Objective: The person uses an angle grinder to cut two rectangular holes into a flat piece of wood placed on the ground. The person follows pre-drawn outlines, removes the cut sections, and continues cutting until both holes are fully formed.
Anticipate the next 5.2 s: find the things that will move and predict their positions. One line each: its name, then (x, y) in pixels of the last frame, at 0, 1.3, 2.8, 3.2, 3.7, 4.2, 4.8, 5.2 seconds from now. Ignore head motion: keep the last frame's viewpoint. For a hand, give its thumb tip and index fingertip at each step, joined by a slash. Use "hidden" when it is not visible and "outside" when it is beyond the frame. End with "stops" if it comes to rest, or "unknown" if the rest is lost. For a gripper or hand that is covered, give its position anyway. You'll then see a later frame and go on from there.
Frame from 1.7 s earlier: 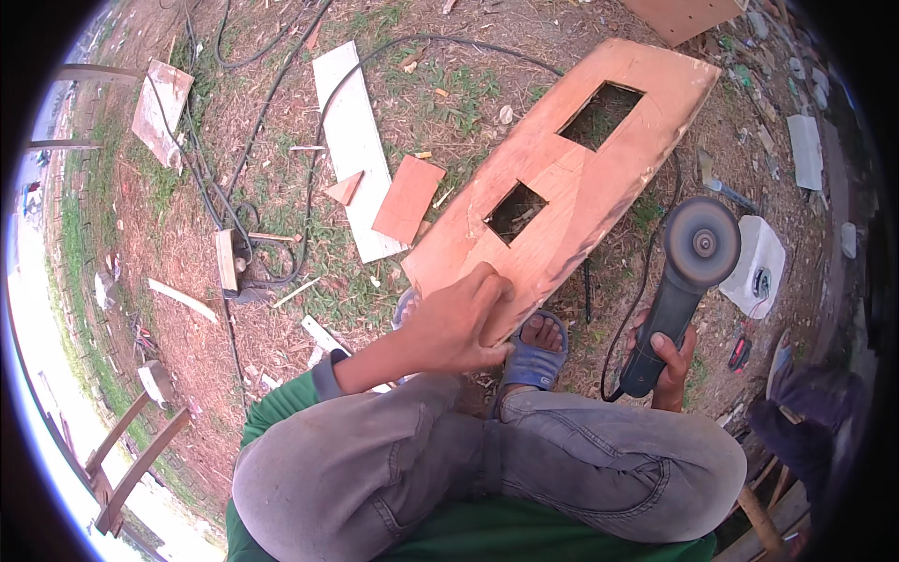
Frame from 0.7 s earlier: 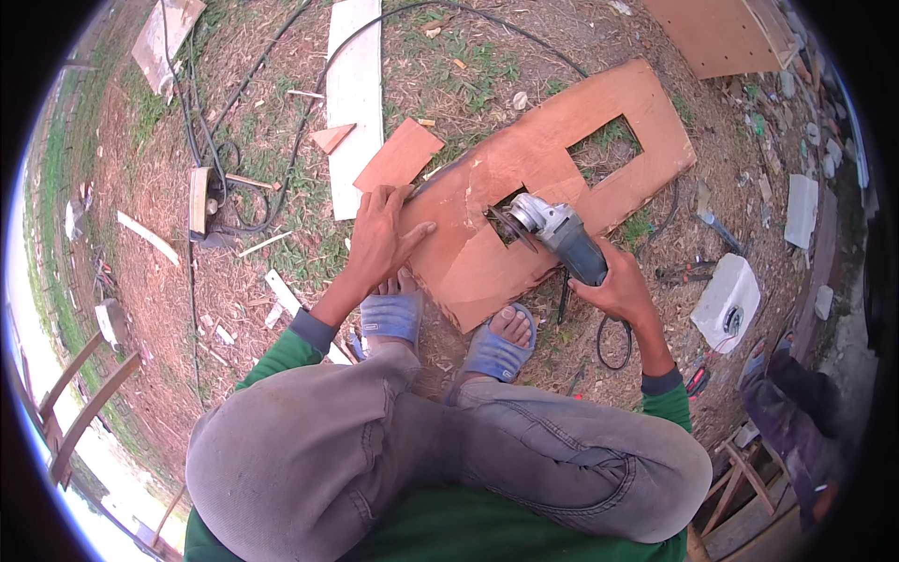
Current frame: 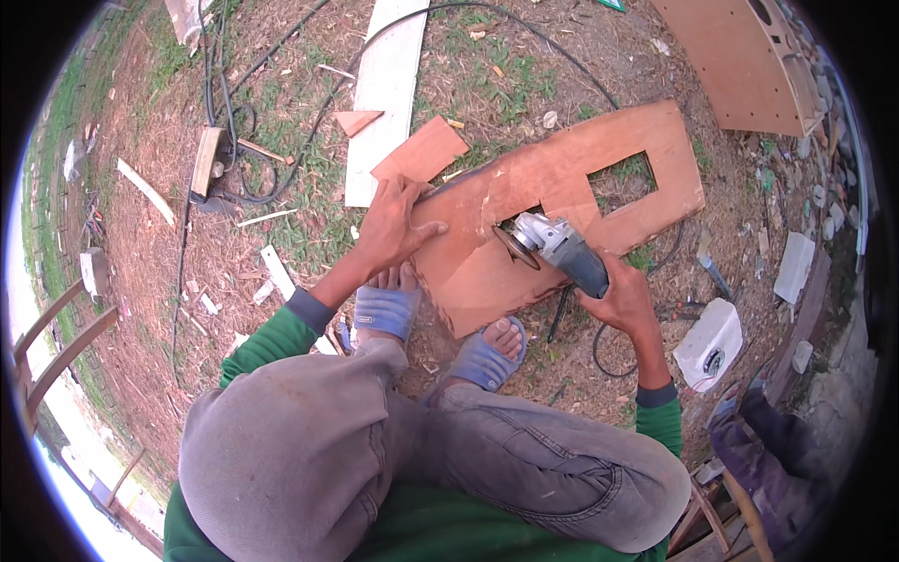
grey angle grinder: (559, 249) (556, 271) (541, 278) (543, 278) (547, 270) (578, 286) (564, 282) (563, 292)
plywood panel with two rectangular holes: (555, 204) (564, 208) (564, 209) (563, 211) (564, 209) (563, 208) (530, 147) (524, 170)
left hand: (441, 228)/(426, 187) (440, 216)/(418, 192) (442, 215)/(418, 191) (442, 216)/(419, 192) (443, 216)/(419, 190) (446, 204)/(417, 203) (405, 204)/(405, 234) (461, 296)/(454, 279)
right hand: (582, 292)/(595, 249) (526, 315)/(548, 306) (520, 324)/(558, 301) (530, 325)/(563, 295) (546, 319)/(574, 284) (558, 324)/(570, 305) (539, 319)/(545, 307) (535, 323)/(548, 317)

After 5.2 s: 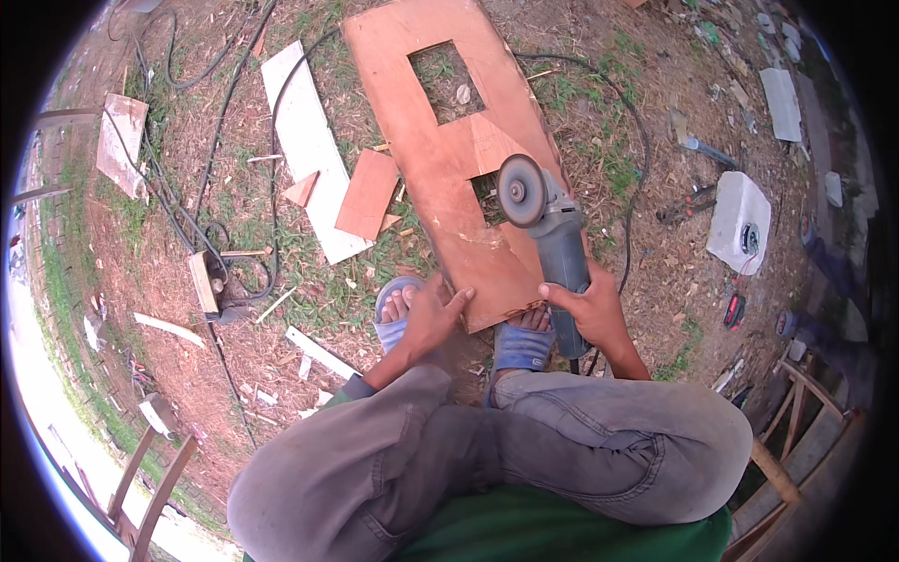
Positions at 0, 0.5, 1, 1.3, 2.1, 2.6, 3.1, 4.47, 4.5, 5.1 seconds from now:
grey angle grinder: (556, 246) (540, 245) (537, 245) (535, 242) (556, 243) (523, 244) (522, 238) (525, 243) (526, 242) (549, 237)
plywood panel with two rectangular holes: (469, 152) (468, 151) (467, 153) (465, 149) (443, 147) (459, 153) (466, 152) (467, 154) (465, 154) (459, 151)
left hand: (471, 293)/(459, 281) (473, 294)/(463, 283) (473, 295)/(464, 286) (472, 295)/(462, 288) (406, 273)/(394, 287) (447, 291)/(437, 296) (453, 291)/(441, 302) (454, 293)/(443, 305) (454, 293)/(442, 304) (436, 281)/(429, 279)
right hand: (543, 288)/(555, 275) (529, 288)/(544, 274) (531, 289)/(550, 272) (531, 291)/(554, 270) (542, 289)/(553, 272) (512, 286)/(530, 270) (511, 284)/(533, 267) (517, 290)/(543, 270) (519, 289)/(544, 267) (534, 280)/(550, 259)

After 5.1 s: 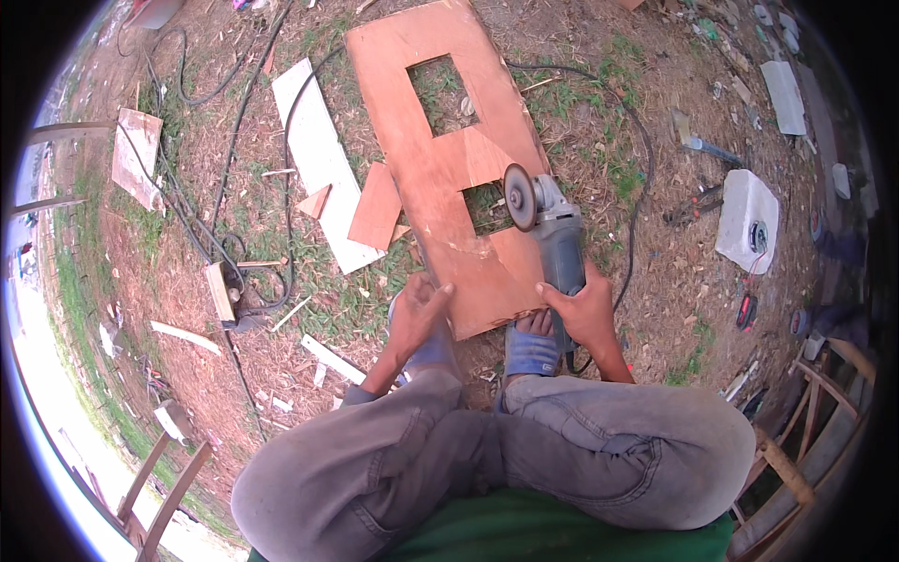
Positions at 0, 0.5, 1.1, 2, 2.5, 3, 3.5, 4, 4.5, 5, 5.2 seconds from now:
grey angle grinder: (556, 243) (524, 242) (523, 243) (520, 242) (530, 239) (540, 237) (548, 234) (551, 233) (553, 232) (558, 234) (564, 232)
right hand: (542, 286)/(558, 266) (519, 289)/(546, 262) (516, 294)/(543, 272) (513, 293)/(539, 271) (522, 289)/(546, 272) (528, 285)/(555, 259) (537, 283)/(560, 260) (541, 283)/(563, 268) (543, 281)/(561, 267) (550, 281)/(569, 263) (552, 277)/(568, 259)

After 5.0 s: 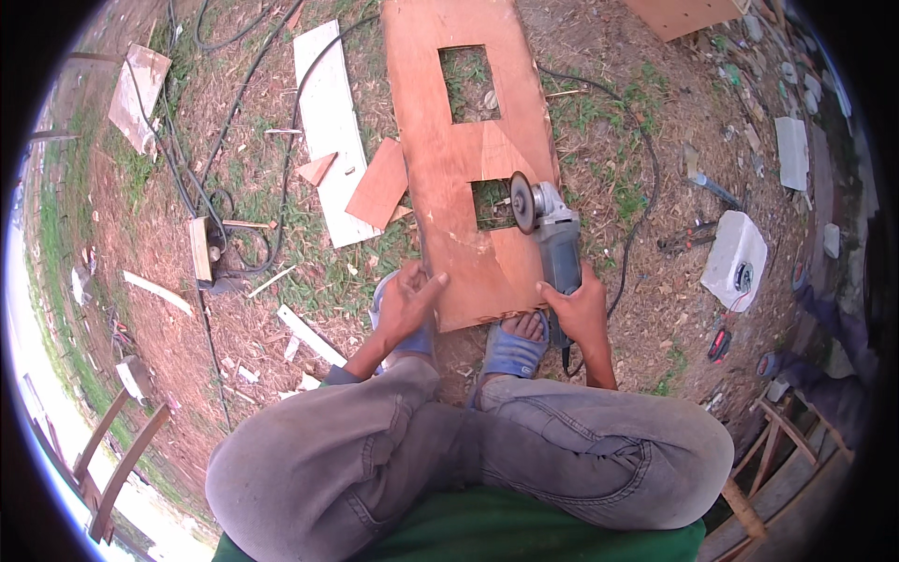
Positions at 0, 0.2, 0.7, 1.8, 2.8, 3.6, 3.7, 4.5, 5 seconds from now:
grey angle grinder: (556, 242) (562, 240) (563, 240) (562, 239) (562, 243) (581, 249) (585, 246) (584, 239) (545, 235)
left hand: (443, 279)/(435, 279) (443, 278)/(433, 281) (445, 278)/(435, 279) (443, 277)/(433, 283) (443, 277)/(433, 279) (439, 268)/(419, 264) (452, 254)/(431, 243) (519, 305)/(519, 286) (489, 331)/(483, 307)
right hand: (542, 286)/(561, 271) (545, 283)/(561, 267) (548, 281)/(563, 265) (549, 280)/(562, 265) (547, 286)/(561, 268) (563, 286)/(567, 276) (564, 282)/(568, 274) (562, 262)/(557, 258) (519, 265)/(533, 239)

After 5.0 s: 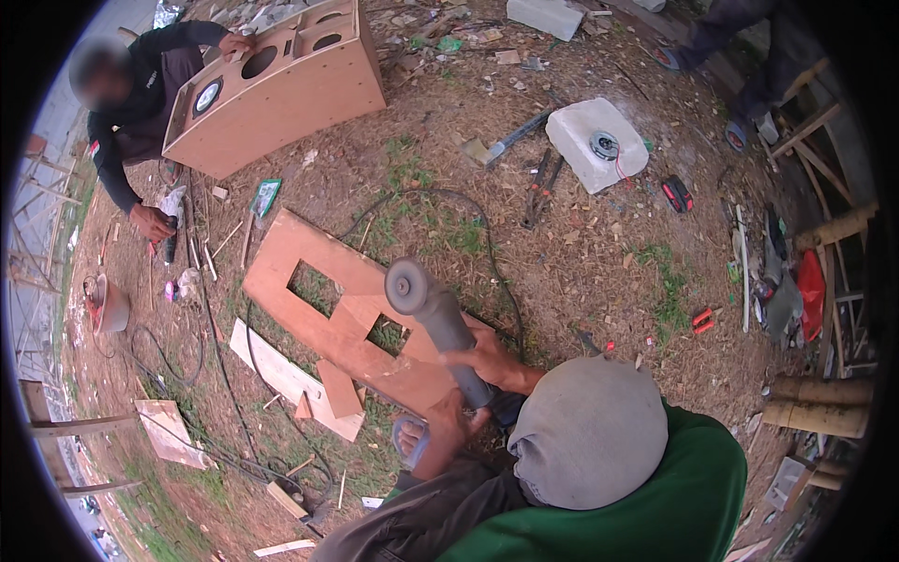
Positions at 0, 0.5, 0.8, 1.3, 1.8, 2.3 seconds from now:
grey angle grinder: (441, 325) (445, 313) (439, 301) (467, 249) (490, 192) (491, 196)
left hand: (486, 408)/(466, 399) (477, 399)/(463, 383) (479, 384)/(453, 385) (440, 404)/(438, 412) (443, 407)/(441, 413) (430, 409)/(423, 407)
right hand: (442, 359)/(441, 333) (439, 331)/(443, 342) (433, 327)/(440, 332) (471, 265)/(470, 274) (494, 194)/(485, 207) (493, 206)/(492, 216)

